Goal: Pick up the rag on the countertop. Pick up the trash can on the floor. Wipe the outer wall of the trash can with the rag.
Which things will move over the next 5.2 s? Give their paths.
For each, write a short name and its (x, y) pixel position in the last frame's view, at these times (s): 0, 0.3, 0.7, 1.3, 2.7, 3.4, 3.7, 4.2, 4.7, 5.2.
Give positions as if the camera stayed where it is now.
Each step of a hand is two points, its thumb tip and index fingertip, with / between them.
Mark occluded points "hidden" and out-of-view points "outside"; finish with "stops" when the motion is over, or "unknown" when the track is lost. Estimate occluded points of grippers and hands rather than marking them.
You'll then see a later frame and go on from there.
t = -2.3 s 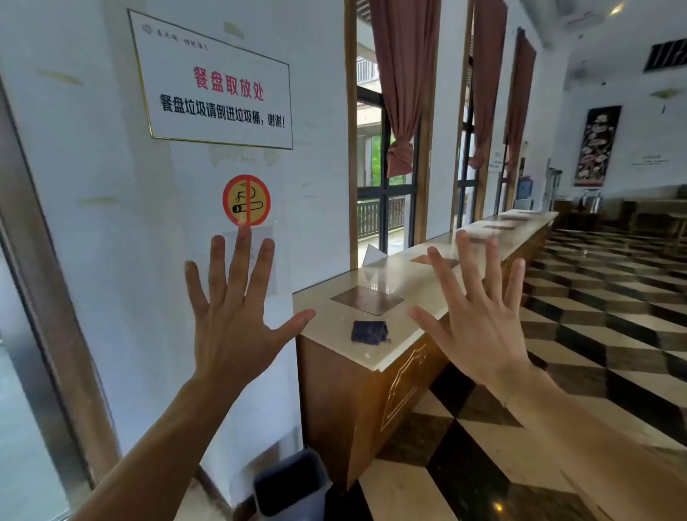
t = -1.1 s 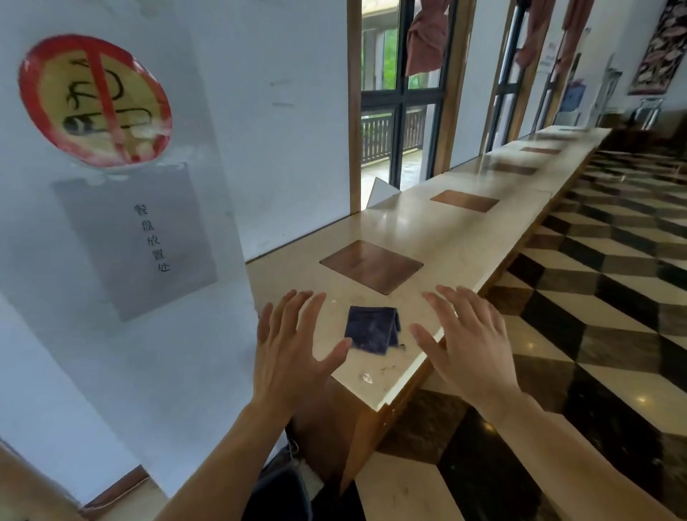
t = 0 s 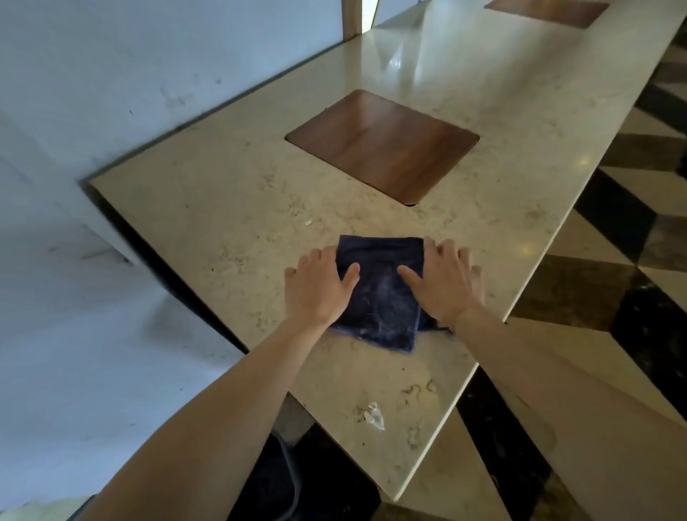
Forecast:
dark blue rag: (379, 292) (379, 293) (378, 286) hidden outside outside outside outside outside outside
gray plastic trash can: (268, 481) (268, 481) (268, 481) (268, 481) (268, 481) (268, 481) (268, 481) (252, 480) outside outside
left hand: (353, 262)/(334, 254) (353, 256)/(343, 249) (338, 246)/(335, 242) unknown
right hand: (403, 263)/(429, 241) (404, 259)/(425, 251) (414, 252)/(427, 239) unknown

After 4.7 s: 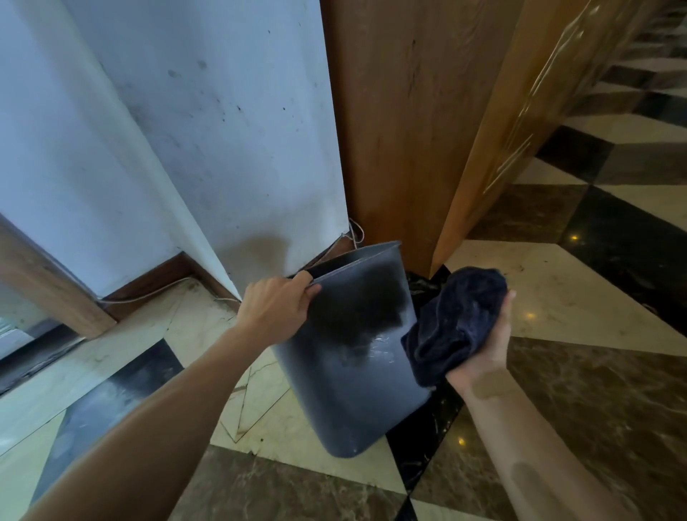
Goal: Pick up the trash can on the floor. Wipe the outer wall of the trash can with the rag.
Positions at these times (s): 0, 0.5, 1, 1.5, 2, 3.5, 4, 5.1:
dark blue rag: (455, 324) (440, 330) (353, 331) (374, 334) (355, 384) (418, 360) (452, 351) (387, 300)
gray plastic trash can: (349, 346) (338, 345) (335, 343) (324, 354) (333, 348) (323, 354) (352, 311) (345, 321)
left hand: (317, 281)/(303, 290) (310, 291)/(295, 301) (309, 301)/(301, 317) (287, 301)/(276, 325) (287, 307)/(279, 329) (377, 251)/(370, 270) (331, 284)/(313, 301) (338, 289)/(337, 302)
right hand: (509, 291)/(455, 281) (479, 293)/(439, 293) (322, 329)/(334, 297) (348, 320)/(361, 296) (327, 381)/(337, 347) (415, 356)/(418, 343) (482, 341)/(493, 338) (371, 292)/(377, 265)

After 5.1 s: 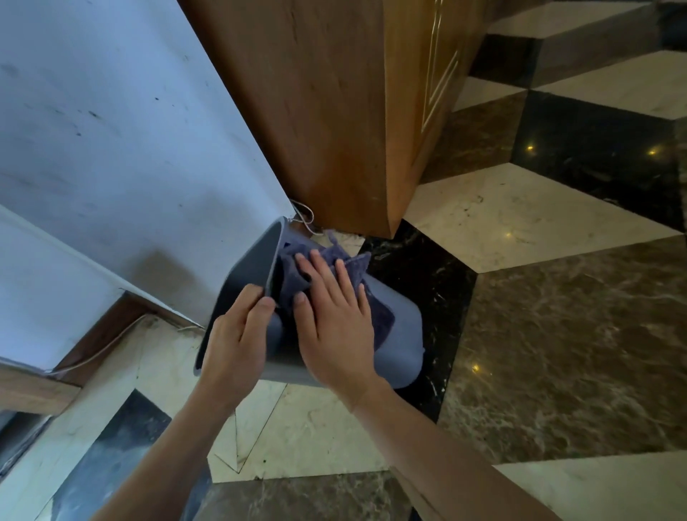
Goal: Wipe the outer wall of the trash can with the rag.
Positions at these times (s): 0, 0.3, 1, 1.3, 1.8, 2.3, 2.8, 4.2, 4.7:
dark blue rag: (333, 290) (389, 314) (330, 295) (380, 313) (371, 319) (358, 340) (374, 346) (306, 341) (349, 301)
gray plastic trash can: (309, 316) (298, 312) (301, 320) (293, 326) (269, 341) (251, 359) (252, 376) (301, 358) (294, 361)
left hand: (266, 300)/(275, 312) (272, 299)/(279, 317) (272, 306)/(275, 327) (235, 321)/(247, 339) (193, 289)/(204, 313) (192, 269)/(195, 279) (205, 295)/(203, 315) (245, 329)/(268, 334) (252, 341)/(269, 349)
right hand: (310, 288)/(312, 253) (387, 310)/(390, 292) (302, 298)/(305, 261) (379, 309)/(385, 295) (371, 323)/(380, 310) (362, 345)/(365, 334) (379, 325)/(378, 320) (275, 352)/(277, 309) (333, 291)/(337, 272)

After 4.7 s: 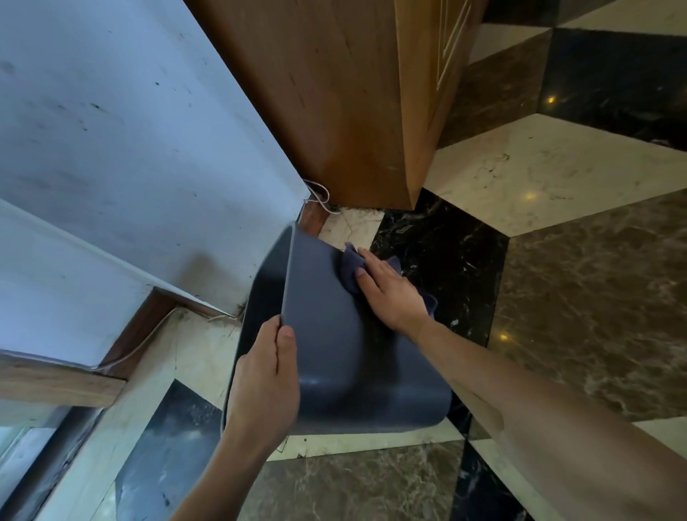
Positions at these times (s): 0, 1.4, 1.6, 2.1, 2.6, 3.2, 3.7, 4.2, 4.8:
dark blue rag: (376, 277) (398, 292) (406, 296) (426, 326) (432, 343) (435, 339) (438, 345) (345, 317) (345, 283)
gray plastic trash can: (327, 342) (334, 332) (327, 345) (320, 349) (334, 345) (323, 299) (318, 316) (325, 318) (322, 312)
left hand: (283, 324)/(300, 331) (265, 318)/(286, 329) (248, 337)/(262, 349) (282, 268)/(264, 301) (310, 219)/(299, 243) (257, 253)/(242, 286) (251, 253)/(244, 278) (278, 271)/(277, 296) (274, 269)/(279, 303)
right hand: (358, 268)/(360, 248) (403, 281)/(402, 280) (414, 286)/(411, 291) (432, 302)/(434, 314) (436, 309)/(432, 322) (446, 311)/(437, 319) (456, 318)/(447, 328) (348, 319)/(340, 289) (330, 275)/(333, 234)

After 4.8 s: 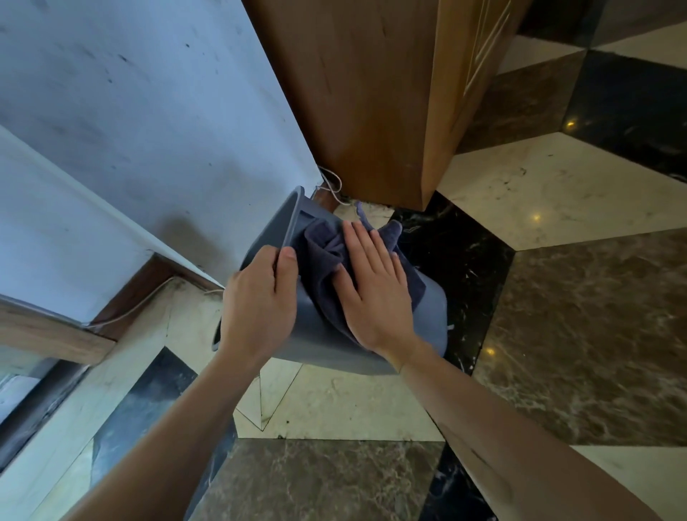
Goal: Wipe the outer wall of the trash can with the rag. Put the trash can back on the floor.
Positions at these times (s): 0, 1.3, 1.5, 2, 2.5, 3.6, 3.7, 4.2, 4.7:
dark blue rag: (352, 271) (334, 278) (383, 293) (396, 330) (364, 412) (431, 258) (432, 257) (440, 257) (380, 135)
gray plastic trash can: (327, 295) (327, 299) (328, 301) (292, 324) (276, 344) (337, 260) (338, 259) (336, 260) (334, 269)
left hand: (285, 246)/(286, 280) (258, 263)/(262, 298) (236, 279)/(236, 314) (219, 236)/(226, 282) (240, 274)/(229, 279) (284, 290)/(278, 293) (286, 291)/(281, 293) (293, 297)/(281, 298) (362, 121)/(355, 124)
right hand: (339, 261)/(346, 221) (327, 268)/(337, 228) (379, 273)/(381, 257) (402, 318)/(410, 311) (366, 404)/(375, 390) (386, 215)/(395, 206) (387, 214)/(397, 204) (395, 214)/(403, 204) (371, 47)/(372, 31)

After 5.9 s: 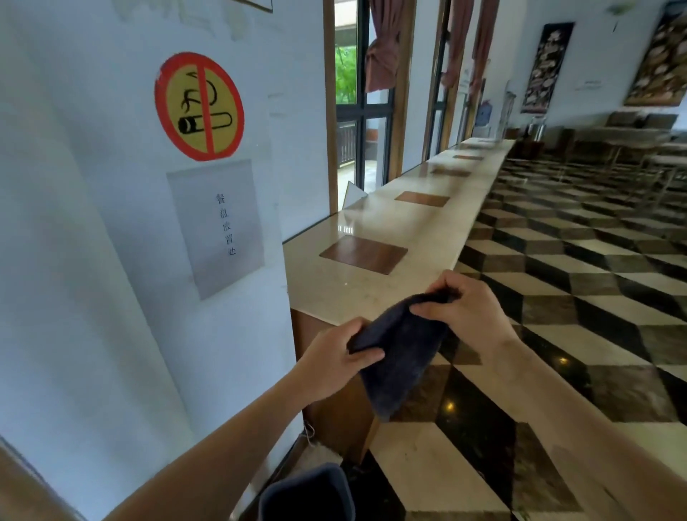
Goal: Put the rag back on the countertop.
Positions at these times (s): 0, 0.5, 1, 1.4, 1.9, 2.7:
dark blue rag: (401, 349) (410, 309) (451, 251) (436, 246) (404, 260) (394, 302)
left hand: (382, 346)/(378, 333) (385, 265)/(386, 264) (429, 230)/(429, 228) (412, 227)/(413, 229) (385, 242)/(387, 241) (380, 285)/(376, 286)
right hand: (410, 306)/(421, 298) (439, 270)/(444, 264) (472, 231)/(475, 227) (453, 223)/(456, 219) (418, 238)/(419, 234) (405, 283)/(406, 282)

